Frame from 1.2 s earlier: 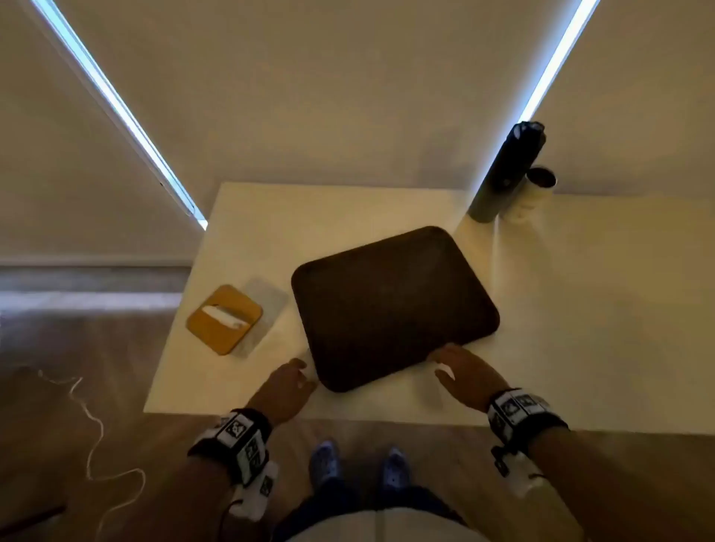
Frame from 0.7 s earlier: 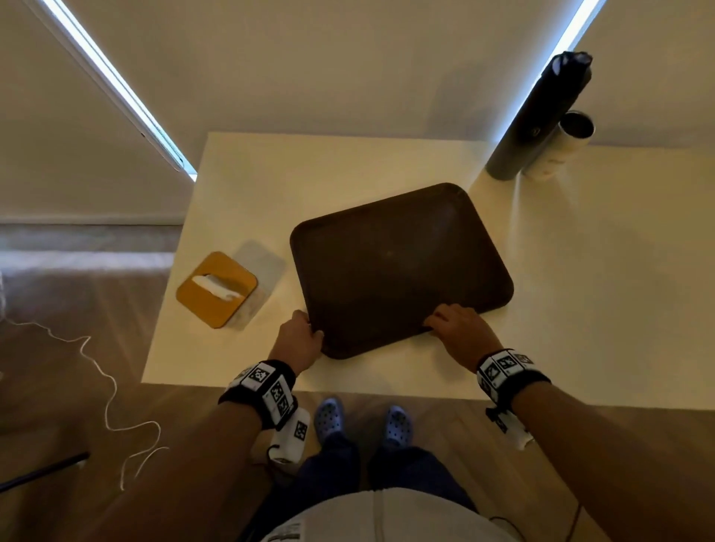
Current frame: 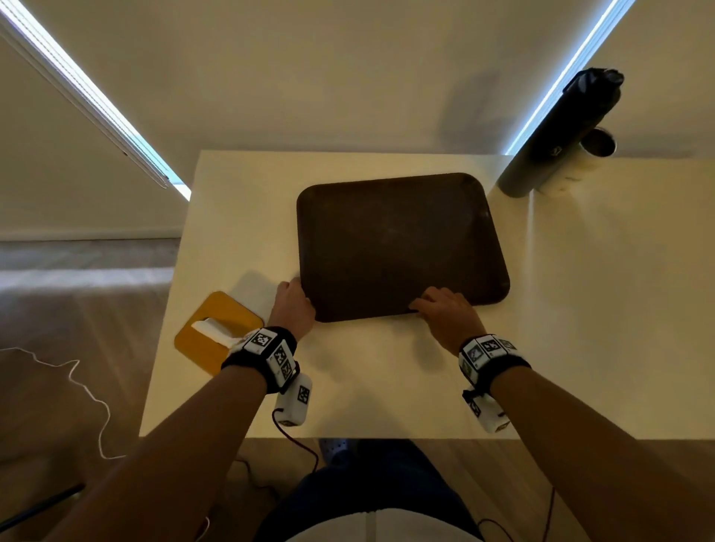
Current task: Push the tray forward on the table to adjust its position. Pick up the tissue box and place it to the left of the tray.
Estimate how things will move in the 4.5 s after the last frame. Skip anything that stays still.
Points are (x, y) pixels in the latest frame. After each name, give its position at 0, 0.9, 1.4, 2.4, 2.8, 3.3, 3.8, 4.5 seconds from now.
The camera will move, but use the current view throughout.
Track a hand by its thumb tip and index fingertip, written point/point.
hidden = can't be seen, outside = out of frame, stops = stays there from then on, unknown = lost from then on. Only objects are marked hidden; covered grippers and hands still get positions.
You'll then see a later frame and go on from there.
dark brown tray: (400, 245) (397, 224) stops
tissue box with yellow-brown lid: (219, 333) (219, 333) (219, 333) (219, 333) (219, 333) (219, 333) (219, 333) (209, 251)
left hand: (301, 299)/(303, 284) (351, 295)/(361, 286) (343, 280)/(355, 273) (346, 287)/(356, 278) (345, 287)/(355, 279) (281, 305)/(262, 277) (239, 379)/(165, 333) (208, 289)/(168, 239)
right hand: (424, 317)/(414, 306) (469, 284)/(493, 264) (462, 277)/(489, 260) (464, 281)/(492, 261) (464, 281)/(491, 261) (367, 298)/(369, 260) (265, 355)/(263, 303) (238, 274)/(240, 241)

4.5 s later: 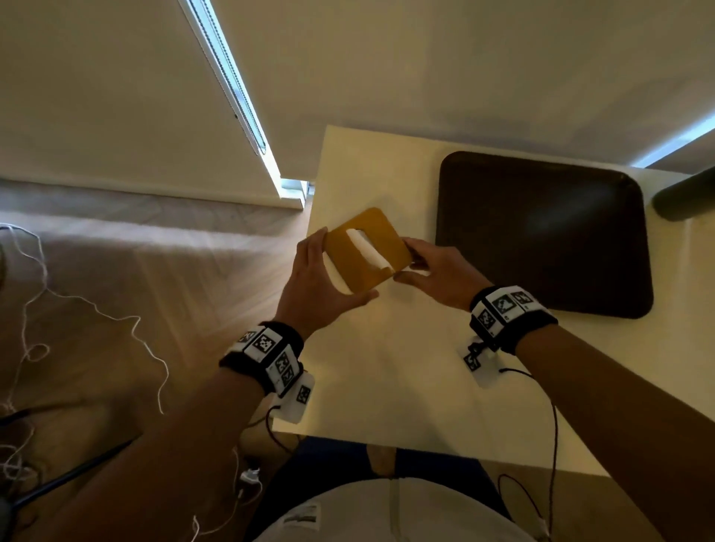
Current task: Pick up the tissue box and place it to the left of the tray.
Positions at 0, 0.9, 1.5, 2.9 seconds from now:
tissue box with yellow-brown lid: (368, 251) (388, 167) (390, 164) (387, 159)
left hand: (376, 296)/(325, 232) (398, 202)/(349, 150) (355, 151)/(359, 150) (363, 198)/(346, 173)
right hand: (396, 279)/(395, 242) (411, 192)/(419, 160) (373, 209)/(403, 188) (394, 202)/(409, 172)

